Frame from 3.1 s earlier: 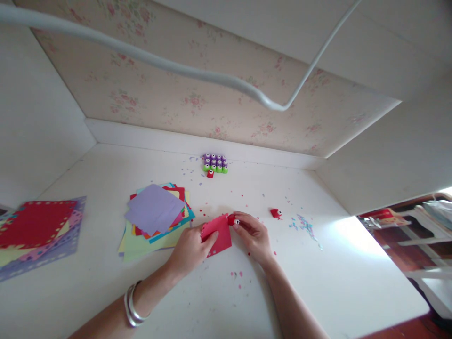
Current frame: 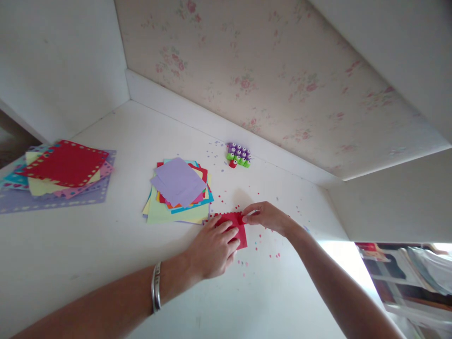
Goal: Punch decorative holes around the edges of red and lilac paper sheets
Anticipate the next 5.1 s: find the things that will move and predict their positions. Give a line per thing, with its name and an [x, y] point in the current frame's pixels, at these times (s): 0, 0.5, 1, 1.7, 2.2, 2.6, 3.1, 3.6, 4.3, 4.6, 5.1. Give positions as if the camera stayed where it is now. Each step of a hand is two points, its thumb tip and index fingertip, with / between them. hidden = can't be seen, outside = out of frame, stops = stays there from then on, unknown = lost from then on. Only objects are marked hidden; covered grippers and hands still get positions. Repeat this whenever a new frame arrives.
red paper sheet: [233, 230] [234, 228] [236, 229] [237, 230] [238, 229] [237, 229] [238, 232] [234, 234] [231, 215] stops
red craft punch: [240, 218] [240, 218] [249, 222] [270, 224] [286, 218] [294, 223] stops
red craft punch: [233, 164] [233, 164] [233, 164] [233, 164] [233, 164] [233, 164] [233, 164] [234, 167] [248, 202] [244, 205] [242, 207]
left hand: [238, 252]/[240, 245] [238, 252]/[242, 244] [239, 253]/[243, 244] [238, 251]/[243, 244] [240, 250]/[244, 244] [240, 251]/[244, 244] [241, 245]/[244, 234] [231, 232]/[232, 213] [228, 209]/[233, 204] [230, 212]/[229, 204] [230, 213]/[231, 205]
right hand: [244, 220]/[243, 219] [244, 219]/[244, 219] [254, 224]/[250, 221] [278, 228]/[270, 224] [292, 219]/[282, 217] [295, 223]/[286, 219] [256, 184]/[250, 177] [237, 172]/[235, 164] [256, 204]/[255, 198] [253, 208]/[251, 201] [249, 211]/[249, 203]

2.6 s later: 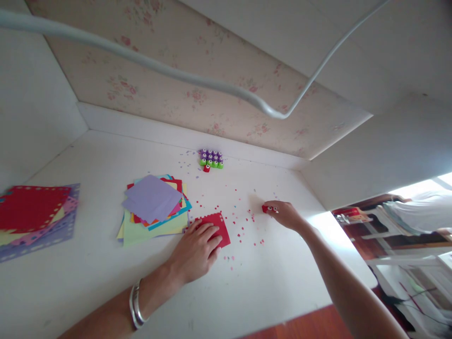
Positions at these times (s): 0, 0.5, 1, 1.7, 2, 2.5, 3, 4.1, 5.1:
red paper sheet: [215, 229] [215, 231] [212, 234] [206, 217] [206, 218] [206, 219] [206, 219] [206, 223] [205, 224]
red craft punch: [206, 169] [206, 169] [207, 172] [226, 201] [222, 204] [220, 206] [219, 208] [213, 215] [213, 213]
left hand: [220, 248]/[223, 240] [219, 242]/[221, 232] [210, 233]/[208, 215] [201, 212]/[206, 206] [205, 215]/[204, 207] [205, 216]/[205, 208] [205, 216]/[206, 209] [207, 234]/[214, 226] [211, 236]/[212, 229]
right hand: [269, 209]/[263, 207] [227, 183]/[221, 178] [209, 176]/[206, 169] [229, 201]/[228, 196] [226, 205]/[225, 199] [223, 209]/[222, 202] [220, 211]/[220, 204] [217, 214]/[214, 212] [214, 214]/[214, 213]

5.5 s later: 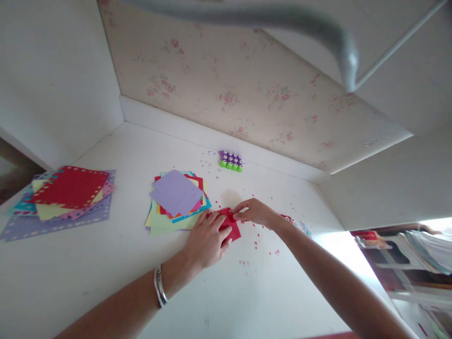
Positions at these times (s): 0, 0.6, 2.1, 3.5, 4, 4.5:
red craft punch: [232, 216] [248, 225] hidden [279, 217] stops
green craft punch: [239, 169] [239, 169] [240, 168] [244, 215] stops
left hand: [232, 239]/[232, 231] [230, 238]/[234, 230] [228, 228]/[230, 213] [228, 217]/[225, 203] stops
right hand: [234, 217]/[234, 216] [252, 223]/[247, 224] [246, 170]/[242, 162] [252, 220]/[249, 212] stops

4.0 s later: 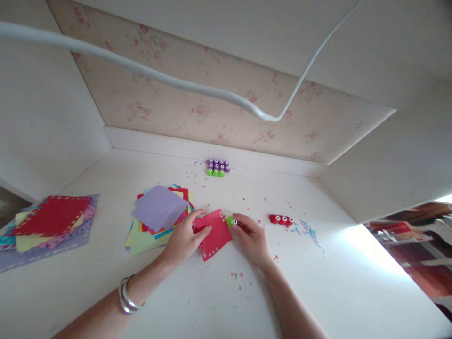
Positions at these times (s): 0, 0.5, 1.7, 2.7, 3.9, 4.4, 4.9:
green craft punch: [231, 221] [230, 220] [223, 227] [218, 230] [222, 231] [238, 232] [252, 222]
left hand: [209, 225]/[207, 212] [208, 226]/[207, 212] [211, 230]/[214, 216] [214, 253]/[218, 248] [216, 254]/[222, 248] stops
right hand: [235, 226]/[232, 219] [234, 226]/[232, 219] [228, 230]/[224, 224] [226, 225]/[223, 224] [227, 228]/[223, 225] [245, 226]/[241, 223] [260, 218]/[254, 220]

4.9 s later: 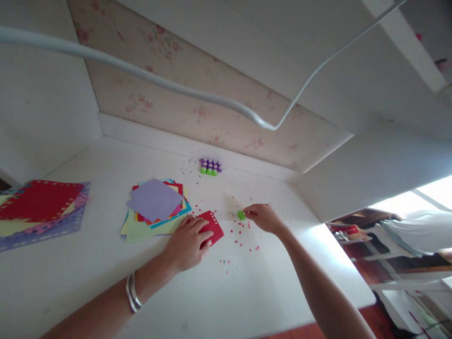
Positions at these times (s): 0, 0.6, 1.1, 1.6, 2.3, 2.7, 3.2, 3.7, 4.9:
red paper sheet: [210, 227] [210, 226] [210, 226] [210, 227] [203, 225] [204, 218] stops
green craft punch: [242, 215] [260, 207] [267, 209] stops
green craft punch: [214, 173] [214, 173] [214, 173] [214, 173] [222, 198] [222, 212] [220, 214] stops
left hand: [209, 240]/[214, 235] [208, 240]/[214, 234] [209, 239]/[215, 234] [208, 234]/[212, 225] [198, 223]/[205, 206] [201, 214]/[198, 202] stops
right hand: [247, 213]/[242, 214] [267, 205]/[261, 206] [274, 208]/[268, 206] [224, 183]/[220, 177] [225, 200]/[222, 196] [225, 215]/[225, 209] [223, 217]/[222, 211] [223, 218]/[221, 213] [222, 220]/[219, 216]

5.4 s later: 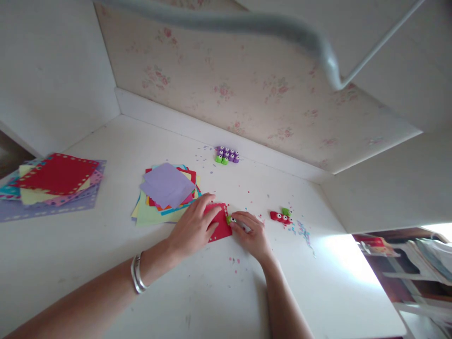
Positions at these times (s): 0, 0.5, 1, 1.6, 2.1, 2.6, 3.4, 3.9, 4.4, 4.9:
green craft punch: [230, 219] [229, 223] [229, 224] [229, 224] [231, 225] [241, 225] [284, 209] [284, 211] stops
left hand: [215, 221]/[224, 209] [221, 236]/[227, 224] [222, 236]/[224, 223] [222, 237]/[226, 224] [220, 236]/[226, 224] [221, 237]/[225, 225] [222, 235]/[225, 224] [222, 235]/[225, 223] [221, 236]/[225, 224] [219, 229]/[222, 215]
right hand: [234, 222]/[230, 218] [236, 223]/[231, 219] [233, 219]/[230, 222] [230, 221]/[226, 224] [231, 221]/[230, 227] [247, 217]/[244, 217] [291, 208]/[284, 207] [288, 210]/[283, 210] [288, 206]/[282, 201] [233, 170]/[230, 161]

